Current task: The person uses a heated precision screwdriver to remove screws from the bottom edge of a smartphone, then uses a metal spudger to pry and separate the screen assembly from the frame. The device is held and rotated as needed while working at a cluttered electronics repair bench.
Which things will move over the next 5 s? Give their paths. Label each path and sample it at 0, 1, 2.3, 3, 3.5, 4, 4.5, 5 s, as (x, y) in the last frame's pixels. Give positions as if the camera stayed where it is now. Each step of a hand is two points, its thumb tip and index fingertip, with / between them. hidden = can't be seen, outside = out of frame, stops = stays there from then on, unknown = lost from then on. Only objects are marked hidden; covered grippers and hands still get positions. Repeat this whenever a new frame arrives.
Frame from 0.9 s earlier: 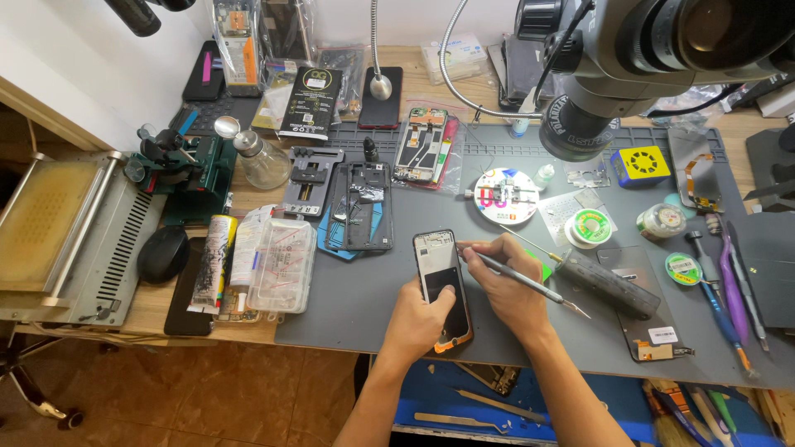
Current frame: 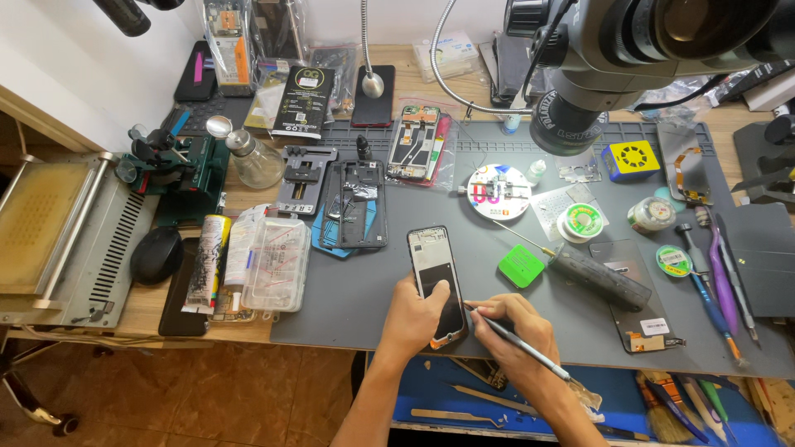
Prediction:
slim metal spudger: (527, 349) (511, 251) (529, 355) (554, 347) (509, 255) (506, 265) (530, 344) (550, 394)
right hand: (476, 318)/(484, 323) (459, 237)/(464, 232) (475, 321)/(479, 322) (484, 310)/(486, 303) (459, 238)/(459, 232) (458, 246)/(463, 247) (473, 311)/(478, 312) (483, 349)/(484, 347)

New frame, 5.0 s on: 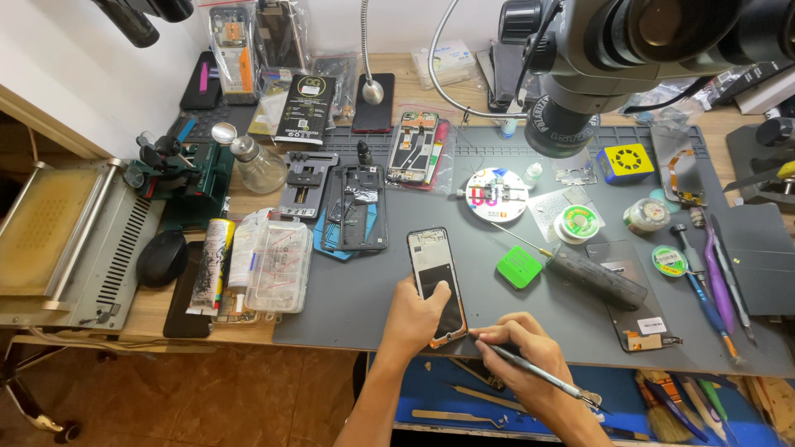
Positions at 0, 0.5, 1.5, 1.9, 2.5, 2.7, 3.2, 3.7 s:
smartphone frame with orange end: (437, 286) (437, 286) (437, 286) (438, 286) (422, 286) (413, 286) (399, 284) (392, 282)
slim metal spudger: (537, 370) (535, 357) (533, 371) (539, 370) (473, 288) stops
left hand: (442, 284)/(445, 295) (443, 283)/(448, 292) (442, 284)/(445, 295) (443, 283)/(447, 293) (428, 281)/(440, 258) (419, 279)/(428, 254) (408, 284)/(411, 256) (400, 278)/(399, 260)
right hand: (482, 348)/(483, 346) (483, 339)/(478, 335) (481, 342)/(486, 348) (481, 345)/(483, 348) (486, 314)/(533, 333) (466, 319)/(475, 322) (447, 304)/(463, 310) (449, 298)/(456, 303)

